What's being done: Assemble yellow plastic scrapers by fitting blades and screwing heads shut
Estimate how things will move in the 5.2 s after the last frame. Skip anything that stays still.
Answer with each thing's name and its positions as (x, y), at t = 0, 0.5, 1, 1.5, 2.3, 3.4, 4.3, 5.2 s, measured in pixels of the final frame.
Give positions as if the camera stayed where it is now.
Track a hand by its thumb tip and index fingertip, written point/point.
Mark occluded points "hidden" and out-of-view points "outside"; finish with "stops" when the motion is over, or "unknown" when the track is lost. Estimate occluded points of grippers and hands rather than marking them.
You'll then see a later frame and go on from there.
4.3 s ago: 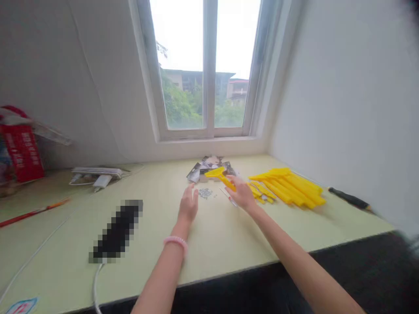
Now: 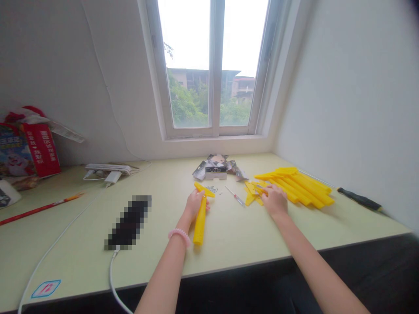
yellow plastic scraper handle: (201, 215) (200, 215) (200, 215) (200, 218) (200, 220) (200, 222) (201, 225) (201, 231)
metal scraper blade: hidden (264, 186) (267, 178) (238, 177) (228, 184) (227, 184) (211, 192) (210, 195)
left hand: (204, 191)/(205, 193) (203, 191)/(205, 192) (204, 192)/(205, 192) (206, 195)/(207, 196) (207, 195)/(208, 196) (209, 196)/(210, 197) (212, 199)/(215, 198) (210, 195)/(211, 200)
right hand: (265, 194)/(262, 191) (266, 190)/(263, 185) (268, 187)/(263, 178) (237, 183)/(238, 175) (226, 188)/(227, 186) (227, 190)/(223, 184) (217, 196)/(211, 192) (214, 200)/(216, 204)

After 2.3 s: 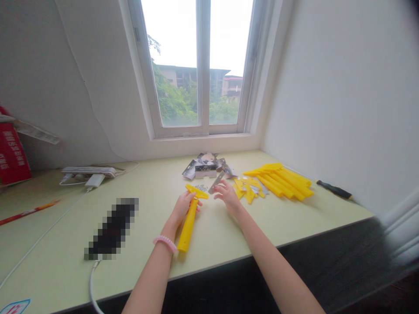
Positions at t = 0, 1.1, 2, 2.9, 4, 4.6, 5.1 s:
yellow plastic scraper handle: (189, 219) (190, 221) (190, 225) (190, 230) stops
metal scraper blade: (217, 181) (216, 182) (200, 191) stops
right hand: (214, 186)/(216, 184) (216, 187)/(212, 182) (206, 195)/(201, 191) (203, 198)/(205, 202) (204, 197)/(209, 200) (203, 197)/(203, 200) (203, 196)/(204, 199)

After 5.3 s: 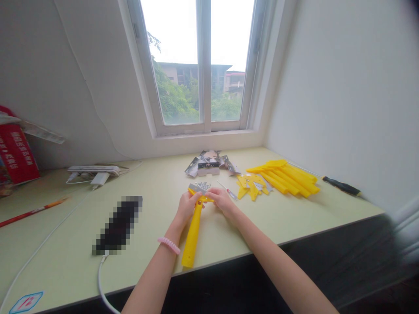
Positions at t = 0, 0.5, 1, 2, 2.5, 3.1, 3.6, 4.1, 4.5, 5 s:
yellow plastic head cover plate: hidden (243, 181) (241, 180) (230, 176) (214, 188) (209, 192) (206, 193) (203, 195) stops
left hand: (203, 192)/(204, 195) (199, 191)/(200, 193) (199, 192)/(199, 193) (200, 193)/(201, 195) (205, 197)/(206, 197) (204, 198)/(206, 198) (202, 197)/(204, 198) (202, 196)/(205, 196) (195, 188)/(202, 195) (191, 193)/(195, 197)
right hand: (205, 194)/(207, 198) (211, 186)/(208, 188) (241, 182)/(245, 180) (236, 174)/(236, 171) (216, 182)/(214, 179) (211, 197)/(209, 196) (209, 195)/(206, 197) (207, 197)/(204, 200) (207, 197)/(205, 199) (205, 200)/(201, 198)

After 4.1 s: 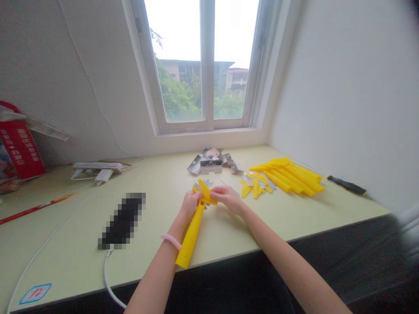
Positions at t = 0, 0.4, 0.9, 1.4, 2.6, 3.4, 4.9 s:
left hand: (205, 193)/(208, 194) (198, 186)/(205, 192) (194, 191)/(197, 194) (192, 191)/(197, 194) (193, 191)/(197, 194) (198, 186)/(205, 189) (209, 191)/(211, 193)
right hand: (211, 194)/(207, 197) (210, 195)/(208, 197) (208, 197)/(204, 196) (209, 197)/(201, 192) (207, 200)/(202, 187) (210, 196)/(206, 186) (211, 194)/(208, 190)

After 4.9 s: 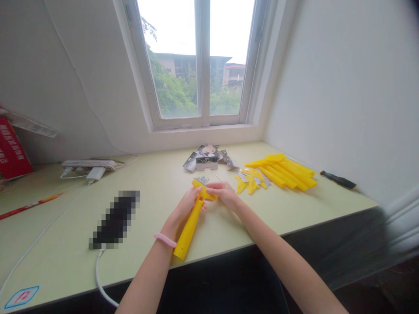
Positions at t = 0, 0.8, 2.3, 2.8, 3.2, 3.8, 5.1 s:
right hand: (207, 191)/(203, 187) (208, 185)/(206, 188) (209, 181)/(208, 182) (208, 181)/(208, 183) (211, 182)/(210, 183) (199, 187)/(199, 187) (217, 182)/(213, 183)

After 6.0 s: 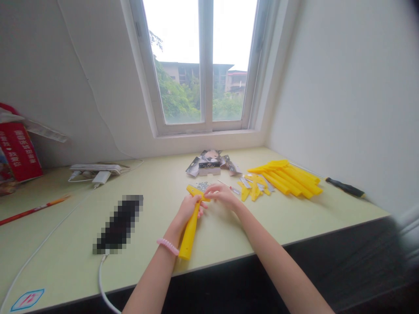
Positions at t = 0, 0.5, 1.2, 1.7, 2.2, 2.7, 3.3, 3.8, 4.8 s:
yellow plastic scraper handle: (191, 223) (191, 224) (191, 224) (191, 224) (191, 225) (192, 225) (203, 201) (204, 197) (193, 213)
yellow plastic head cover plate: (198, 193) (201, 193) (198, 192) (198, 192) (201, 192) (202, 193) (204, 193) (204, 192) (193, 184)
left hand: (202, 196)/(205, 199) (204, 197)/(207, 199) (202, 196)/(204, 198) (202, 196)/(205, 198) (204, 195)/(208, 198) (206, 195)/(208, 197) (209, 212)/(212, 195) (201, 208)/(210, 192) (195, 198)/(198, 185)
right hand: (206, 196)/(205, 196) (207, 198)/(207, 193) (206, 196)/(206, 197) (206, 195)/(208, 190) (207, 193)/(206, 194) (208, 194)/(210, 196) (208, 193)/(211, 195) (209, 192)/(212, 194) (217, 178)/(214, 177)

